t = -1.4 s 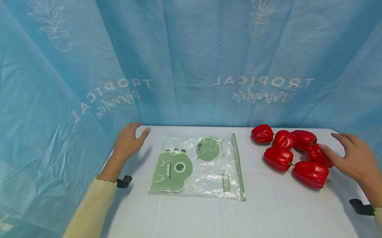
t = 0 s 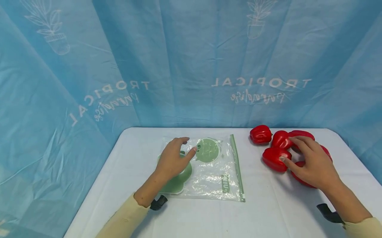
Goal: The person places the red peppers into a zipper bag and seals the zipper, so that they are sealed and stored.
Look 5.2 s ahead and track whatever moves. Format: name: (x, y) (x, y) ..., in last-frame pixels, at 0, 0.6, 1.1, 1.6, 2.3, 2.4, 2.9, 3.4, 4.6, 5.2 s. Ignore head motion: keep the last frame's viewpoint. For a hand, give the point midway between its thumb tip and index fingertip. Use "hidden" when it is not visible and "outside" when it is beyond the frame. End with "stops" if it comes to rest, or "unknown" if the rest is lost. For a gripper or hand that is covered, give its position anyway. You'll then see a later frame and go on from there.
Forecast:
red bell pepper: (276, 159) (276, 159) (276, 159) (275, 159) (273, 159) (272, 159) (270, 159) (261, 158) (239, 160) (232, 157)
left hand: (188, 144) (213, 154) (229, 159) (233, 158) (231, 160) (230, 160) (227, 158) (227, 158) (228, 156) (228, 154)
right hand: (282, 153) (274, 158) (272, 160) (271, 163) (269, 163) (269, 162) (266, 163) (258, 161) (235, 161) (229, 157)

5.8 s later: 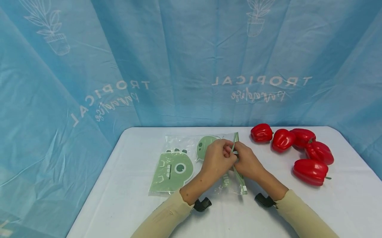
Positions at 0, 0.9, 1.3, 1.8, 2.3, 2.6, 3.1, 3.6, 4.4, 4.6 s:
red bell pepper: (283, 140) (283, 140) (283, 140) (282, 140) (282, 139) (283, 139) (283, 138) (279, 136) (265, 138) (261, 140)
right hand: (227, 156) (242, 146) (261, 139) (271, 140) (273, 142) (274, 142) (275, 140) (272, 138) (261, 142) (257, 144)

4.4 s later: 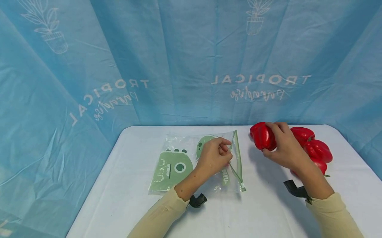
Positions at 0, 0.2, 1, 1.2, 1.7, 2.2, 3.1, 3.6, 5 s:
red bell pepper: (264, 137) (260, 139) (245, 148) (242, 151) (234, 151) (227, 151) (223, 153) stops
right hand: (260, 140) (257, 143) (243, 150) (239, 152) (231, 152) (226, 154) (227, 156) (240, 141) (255, 131)

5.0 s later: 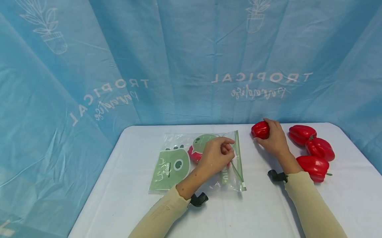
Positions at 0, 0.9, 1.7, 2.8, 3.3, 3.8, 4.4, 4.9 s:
red bell pepper: (261, 130) (254, 138) (247, 152) (231, 154) (228, 155) hidden hidden hidden
right hand: (256, 130) (249, 139) (240, 153) (227, 157) (228, 157) (234, 156) (254, 161) (271, 165)

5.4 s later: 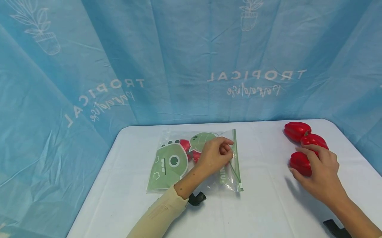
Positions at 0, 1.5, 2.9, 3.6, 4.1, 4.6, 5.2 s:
red bell pepper: (306, 164) (281, 159) (237, 154) (226, 150) (224, 146) (223, 142) (221, 140)
right hand: (291, 163) (277, 163) (235, 154) (225, 151) (226, 147) stops

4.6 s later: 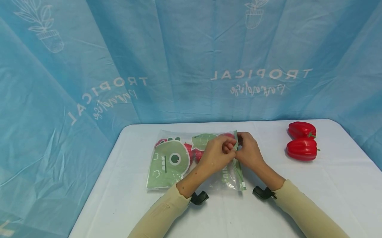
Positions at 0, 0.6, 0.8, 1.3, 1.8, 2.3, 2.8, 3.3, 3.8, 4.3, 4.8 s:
red bell pepper: (302, 149) (302, 149) (302, 149) (302, 149) (302, 149) (302, 149) (302, 149) (301, 149) (293, 149) (268, 155) (249, 160)
right hand: (229, 142) (229, 144) (228, 144) (232, 145) (253, 151) (283, 150) (299, 152) (300, 152) (293, 152) (268, 157) (249, 161)

